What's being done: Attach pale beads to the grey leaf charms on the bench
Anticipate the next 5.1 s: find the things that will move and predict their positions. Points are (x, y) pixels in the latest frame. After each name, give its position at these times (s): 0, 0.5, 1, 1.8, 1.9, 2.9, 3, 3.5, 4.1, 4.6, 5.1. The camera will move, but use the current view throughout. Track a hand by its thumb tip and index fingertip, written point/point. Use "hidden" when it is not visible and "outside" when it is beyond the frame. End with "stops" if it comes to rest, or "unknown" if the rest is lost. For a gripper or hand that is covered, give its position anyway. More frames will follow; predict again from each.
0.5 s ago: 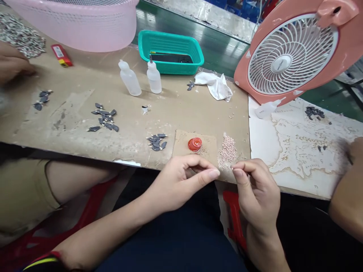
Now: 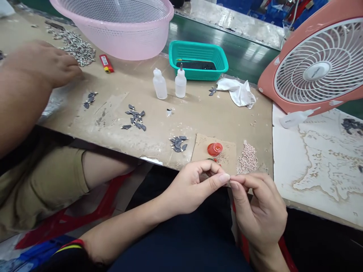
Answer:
grey leaf charm: hidden hidden (178, 152) (178, 156) (178, 156) (220, 181) (220, 181) (219, 180) (217, 181) stops
pale bead: (229, 181) (229, 153) (222, 148) (222, 148) (224, 148) (222, 178) (222, 178) hidden hidden hidden hidden
left hand: (236, 178)/(228, 187) (176, 149)/(172, 149) (176, 153)/(174, 154) (177, 153)/(179, 150) (176, 153)/(180, 148) (218, 184)/(223, 179) (217, 184)/(223, 180) (217, 183)/(222, 179) (210, 181)/(218, 170) (211, 178)/(216, 171) (210, 180)/(218, 178)
right hand: (233, 182)/(232, 182) (234, 155)/(230, 157) (225, 147)/(225, 150) (225, 147)/(225, 151) (227, 148)/(227, 152) (228, 183)/(225, 183) (227, 184)/(224, 183) (225, 181)/(222, 182) (222, 183)/(219, 185) (223, 185)/(218, 179) (220, 185)/(216, 181)

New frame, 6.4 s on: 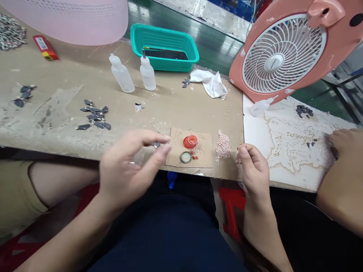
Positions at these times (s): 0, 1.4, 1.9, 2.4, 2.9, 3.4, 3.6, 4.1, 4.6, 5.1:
grey leaf charm: hidden hidden hidden (149, 150) (151, 145) (159, 150) (162, 152) (180, 170) (183, 174) (183, 175)
pale bead: hidden (197, 172) (196, 148) (195, 141) (193, 141) (194, 140) (197, 142) (189, 168) (186, 170) hidden
left hand: (165, 147)/(168, 140) (193, 174)/(195, 179) (158, 150)/(158, 146) (152, 144)/(154, 150) (155, 150)/(156, 145) (160, 151)/(160, 150) (164, 156)/(163, 151) (183, 174)/(184, 166) (185, 178)/(188, 169) (187, 180)/(189, 173)
right hand: (241, 150)/(235, 150) (200, 175)/(197, 174) (198, 147)/(198, 152) (198, 141)/(198, 145) (196, 141)/(197, 145) (196, 142)/(197, 145) (198, 142)/(199, 147) (193, 168)/(192, 172) (191, 171)/(189, 175) (190, 173)/(188, 177)

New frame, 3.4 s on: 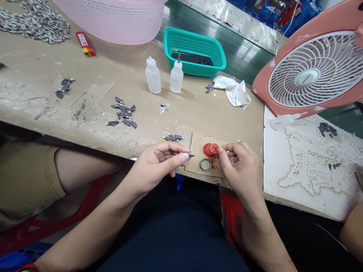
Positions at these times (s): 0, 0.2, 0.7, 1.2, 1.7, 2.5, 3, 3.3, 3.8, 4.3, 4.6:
grey leaf charm: (191, 156) (196, 159) (214, 179) (215, 182) (214, 183) (215, 180) (195, 152) (146, 117) (144, 124) (136, 120) (136, 120)
pale bead: (218, 147) (223, 151) (222, 179) (219, 181) hidden hidden hidden hidden hidden hidden hidden
left hand: (190, 157)/(189, 155) (194, 162)/(194, 157) (215, 184)/(217, 176) (217, 188)/(222, 180) (219, 190)/(225, 185) (218, 182)/(216, 185) (194, 154)/(192, 152) (146, 117)/(139, 111) (140, 125)/(138, 121) (198, 152)/(199, 152) (235, 184)/(226, 189)
right hand: (220, 150)/(220, 153) (226, 151)/(225, 156) (227, 179)/(226, 184) (223, 182)/(222, 186) (220, 184)/(219, 188) (223, 183)/(221, 187) (244, 167)/(239, 162) (253, 159)/(250, 157) (254, 160)/(252, 161) (248, 176)/(245, 178) (234, 185)/(233, 185)

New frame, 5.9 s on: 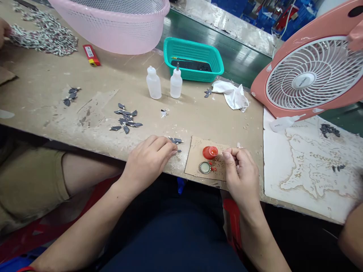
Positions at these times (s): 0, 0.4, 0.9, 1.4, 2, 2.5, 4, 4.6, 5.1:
grey leaf charm: (178, 151) (180, 154) (181, 157) (204, 169) (213, 175) (213, 177) (220, 184) (195, 149) hidden
pale bead: (222, 153) (217, 150) (218, 150) (224, 167) (215, 173) (215, 174) hidden hidden hidden
left hand: (174, 151)/(174, 151) (177, 153)/(181, 154) (178, 153)/(182, 157) (200, 167)/(202, 168) (212, 175)/(214, 177) (211, 175)/(214, 179) (215, 182)/(218, 184) (190, 153)/(189, 148) (153, 123)/(151, 112)
right hand: (226, 154)/(223, 156) (220, 151)/(219, 154) (221, 152)/(219, 154) (229, 166)/(222, 170) (221, 178)/(216, 179) (220, 178)/(215, 178) (226, 186)/(224, 186) (249, 175)/(245, 169) (252, 168)/(249, 168)

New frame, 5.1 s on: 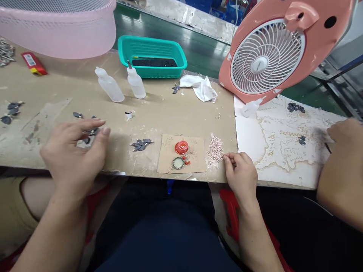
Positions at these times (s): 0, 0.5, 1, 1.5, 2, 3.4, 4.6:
grey leaf charm: hidden hidden hidden (138, 151) (135, 150) (164, 173) (172, 184)
pale bead: hidden (207, 179) (189, 175) (194, 154) (187, 147) (180, 169) hidden
left hand: (108, 130)/(104, 119) (207, 179)/(206, 185) (184, 174)/(184, 182) (134, 156)/(135, 152) (130, 154)/(133, 152) (162, 177)/(162, 163) (170, 186)/(167, 175)
right hand: (226, 157)/(224, 157) (210, 181)/(207, 181) (196, 176)/(192, 179) (197, 155)/(195, 159) (188, 147)/(190, 150) (183, 165)/(180, 172) (178, 182)/(176, 189)

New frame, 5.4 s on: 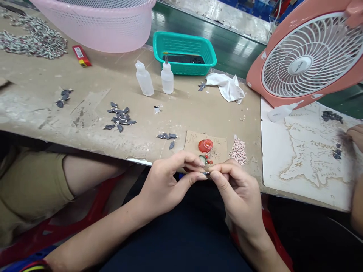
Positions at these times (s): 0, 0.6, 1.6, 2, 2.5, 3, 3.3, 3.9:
grey leaf charm: (207, 175) (201, 164) hidden hidden hidden hidden hidden hidden
pale bead: hidden hidden (253, 164) (242, 183) (224, 176) (215, 171) (214, 151) (210, 144)
left hand: (201, 175)/(202, 168) (194, 163)/(195, 159) (174, 134)/(174, 129) (242, 183)/(237, 187) (221, 174)/(219, 183) (199, 164)/(198, 168) (177, 149)/(172, 146) (172, 145)/(174, 142)
right hand: (213, 173)/(208, 174) (220, 168)/(215, 164) (258, 165)/(251, 167) (245, 183)/(245, 182) (231, 179)/(228, 175) (220, 171)/(218, 175) (219, 152)/(217, 155) (213, 145)/(213, 149)

